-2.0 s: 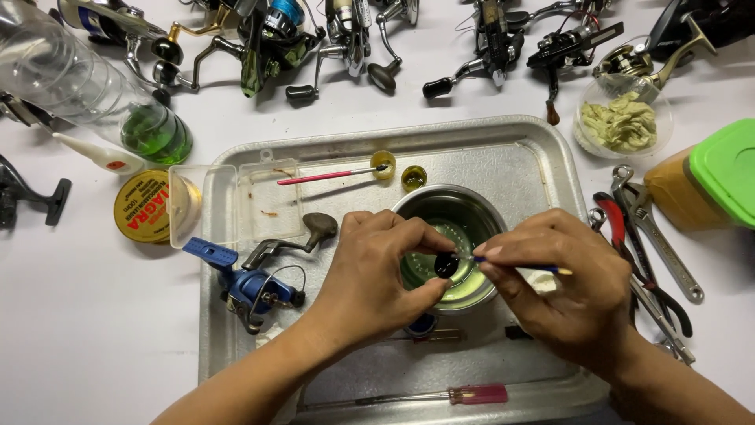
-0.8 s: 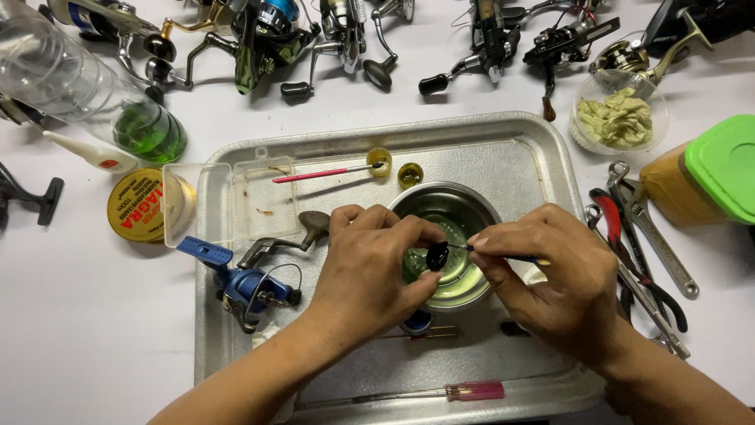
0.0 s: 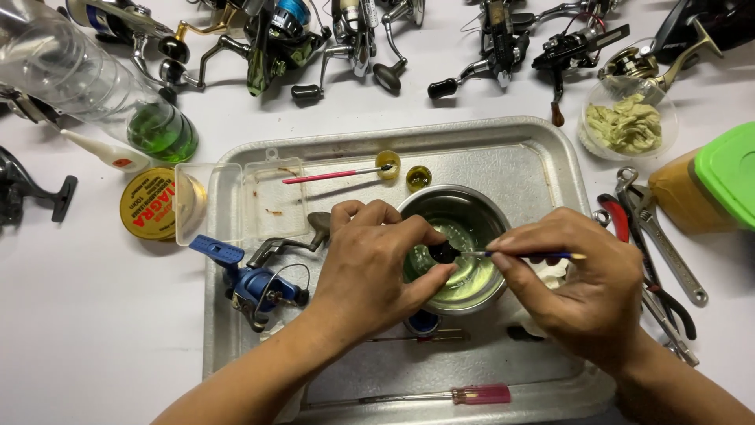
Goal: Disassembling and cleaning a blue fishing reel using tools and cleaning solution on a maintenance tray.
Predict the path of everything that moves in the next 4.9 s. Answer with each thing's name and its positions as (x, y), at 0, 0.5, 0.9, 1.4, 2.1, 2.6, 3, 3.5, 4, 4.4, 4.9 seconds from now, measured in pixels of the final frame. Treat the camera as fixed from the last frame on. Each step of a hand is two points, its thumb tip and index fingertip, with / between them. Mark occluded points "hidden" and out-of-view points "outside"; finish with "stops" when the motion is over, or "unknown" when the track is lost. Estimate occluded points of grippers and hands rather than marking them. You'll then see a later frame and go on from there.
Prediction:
small black drag knob: (445, 251) (447, 254) (446, 253) (445, 254) (445, 260) (448, 259) (448, 255) (448, 255) (452, 254) (447, 241) (439, 234)
blue-handled paintbrush: (519, 254) (510, 248) (497, 242) (514, 253) (505, 266) (509, 260) (509, 255) (510, 269) (544, 241) (512, 236) (474, 247)
left hand: (452, 270)/(438, 240) (455, 274)/(440, 249) (449, 275)/(438, 247) (450, 277)/(441, 236) (442, 281)/(441, 238) (450, 282)/(447, 236) (454, 280)/(460, 233) (457, 281)/(457, 241) (455, 268)/(462, 239) (455, 253)/(436, 238) (447, 239)/(439, 232)
right hand: (496, 252)/(504, 249) (495, 246)/(503, 243) (482, 247)/(487, 236) (491, 249)/(499, 246) (481, 269)/(489, 261) (484, 262)/(492, 254) (488, 254)/(496, 251) (485, 269)/(494, 260) (521, 232)/(533, 231) (494, 243)/(502, 232) (496, 253)/(502, 243)

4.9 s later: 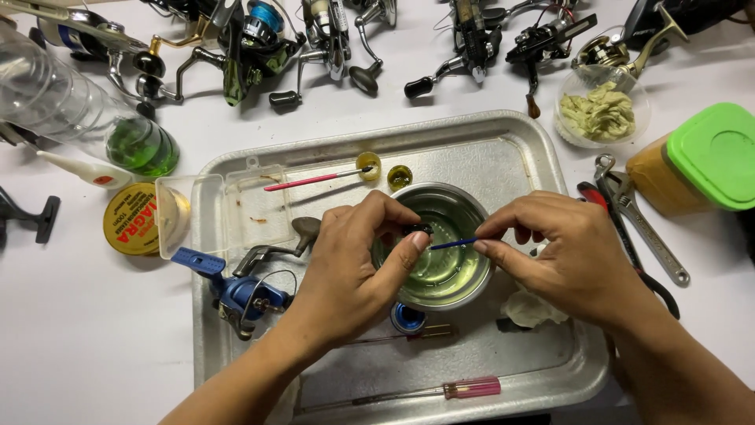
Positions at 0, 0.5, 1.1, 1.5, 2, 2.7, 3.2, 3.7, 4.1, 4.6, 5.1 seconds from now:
small black drag knob: (416, 233) (421, 235) (423, 236) (413, 232) (425, 235) (456, 198) (509, 153) (496, 198) (439, 242) (496, 167) (490, 173)
crumpled white tissue: (533, 303) (533, 303) (555, 294) (596, 231) (486, 180) stops
left hand: (423, 238)/(417, 231) (429, 254)/(422, 226) (433, 256)/(416, 225) (429, 254)/(410, 220) (433, 259)/(425, 211) (426, 244)/(412, 203) (420, 247)/(419, 222) (436, 253)/(438, 220) (449, 263)/(437, 224) (436, 255)/(431, 220) (426, 280)/(431, 259)
right hand: (476, 248)/(481, 238) (538, 220)/(543, 207) (582, 302)/(582, 297) (618, 226)/(603, 237) (490, 190)/(502, 175) (468, 198)/(473, 187) (518, 157)/(518, 147) (507, 206)/(499, 191) (448, 241)/(447, 233) (502, 173)/(504, 158) (501, 211)/(508, 187)

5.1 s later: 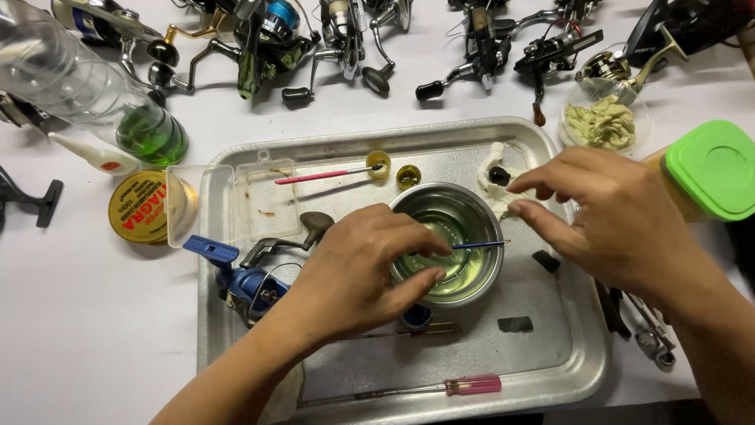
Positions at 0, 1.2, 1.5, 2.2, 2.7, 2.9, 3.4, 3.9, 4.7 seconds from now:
blue-handled paintbrush: (461, 246) (473, 232) (462, 239) (459, 235) (529, 209) (503, 224) (555, 227) (479, 236) (463, 253)
blue and silver reel spool: (415, 315) (415, 326) (421, 300) (412, 246) (408, 221) (414, 224) (425, 237) (437, 245) (440, 251)
left hand: (442, 275)/(447, 255) (431, 340)/(404, 314) (422, 320)/(418, 271) (390, 223)/(418, 208) (415, 236)/(425, 207) (436, 257)/(433, 217) (433, 263)/(422, 211) (438, 269)/(439, 223) (426, 266)/(444, 224)
right hand: (513, 212)/(521, 189) (492, 237)/(493, 230) (472, 245)/(470, 238) (457, 240)/(473, 230) (507, 218)/(511, 210) (481, 239)/(483, 225) (545, 233)/(552, 222) (480, 253)/(482, 245) (468, 271)/(468, 259)

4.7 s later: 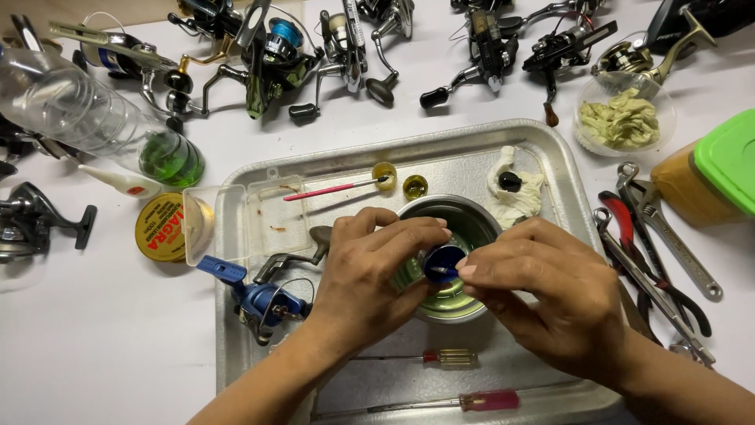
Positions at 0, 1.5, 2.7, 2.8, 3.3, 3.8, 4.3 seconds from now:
blue-handled paintbrush: (453, 272) (464, 271) (459, 255) (456, 275) (460, 259) (462, 264) (468, 252)
left hand: (430, 278)/(444, 236) (443, 257)/(435, 237) (445, 271)/(439, 232) (437, 276)/(440, 234) (447, 284)/(442, 239) (438, 279)/(437, 235) (439, 285)/(438, 235)
right hand: (465, 287)/(463, 275) (471, 277)/(474, 265) (466, 272)/(468, 260) (467, 289)/(461, 275) (488, 289)/(468, 266) (469, 276)/(475, 265) (475, 265)/(482, 257)

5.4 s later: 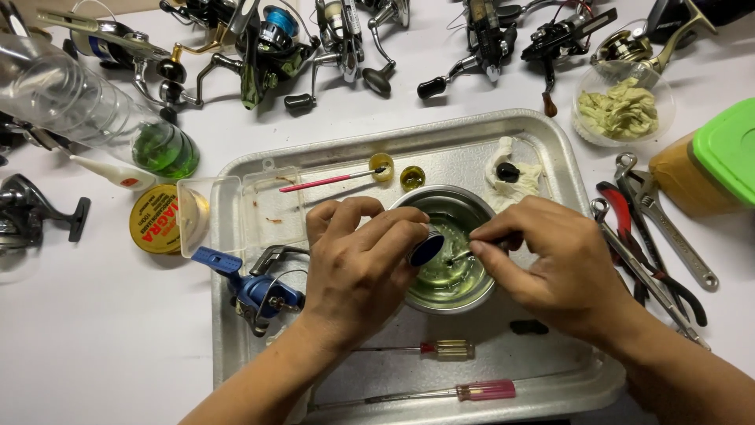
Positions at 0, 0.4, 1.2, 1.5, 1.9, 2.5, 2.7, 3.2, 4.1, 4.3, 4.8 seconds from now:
blue-handled paintbrush: (484, 248) (461, 250) (465, 250) (477, 239) (489, 228) (466, 245) (472, 263) (484, 241) (456, 272) (557, 252) (488, 241)
blue and silver reel spool: (426, 248) (429, 249) (433, 249) (435, 249) (430, 248) (433, 249) (434, 249) (437, 250) (442, 252) stops
left hand: (430, 233)/(422, 234) (424, 233)/(421, 239) (420, 235)/(427, 236) (429, 276)/(434, 227) (433, 276)/(429, 226) (416, 243)/(435, 223) (412, 243)/(436, 222) (424, 223)/(440, 222) (444, 270)/(441, 229) (443, 275)/(440, 226) (439, 276)/(432, 226)
right hand: (474, 248)/(479, 240) (464, 263)/(471, 258) (469, 256)/(477, 250) (480, 244)/(486, 235) (481, 231)/(487, 221) (478, 268)/(474, 255) (483, 284)/(484, 272) (489, 242)/(494, 231) (466, 287)/(465, 273) (543, 243)/(557, 238) (477, 246)/(476, 237)

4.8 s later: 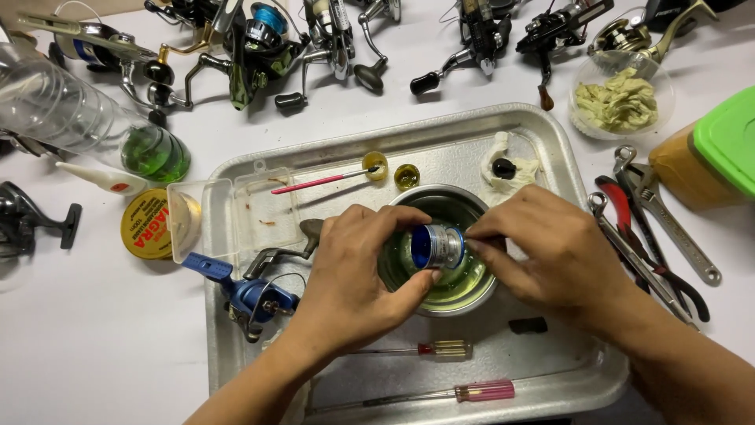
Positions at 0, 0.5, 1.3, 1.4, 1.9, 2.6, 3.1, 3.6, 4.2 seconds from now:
blue-handled paintbrush: (484, 240) (512, 255) (472, 270) (478, 255) (491, 236) (477, 256) (517, 225) (485, 244) (487, 248)
blue and silver reel spool: (438, 247) (441, 247) (437, 245) (436, 246) (439, 250) (426, 240) (419, 239) (428, 240) (430, 251)
left hand: (434, 277)/(426, 225) (440, 275)/(430, 226) (430, 272)/(428, 224) (433, 272)/(429, 224) (428, 276)/(433, 228) (435, 263)/(426, 219) (427, 264)/(400, 234) (437, 264)/(428, 227) (451, 275)/(435, 236)
right hand: (473, 245)/(472, 236) (499, 259)/(502, 250) (474, 277)/(483, 271) (482, 259)/(489, 253) (487, 238)/(495, 231) (475, 263)/(486, 256) (502, 223)/(513, 225) (458, 252)/(463, 236) (456, 244)/(467, 243)

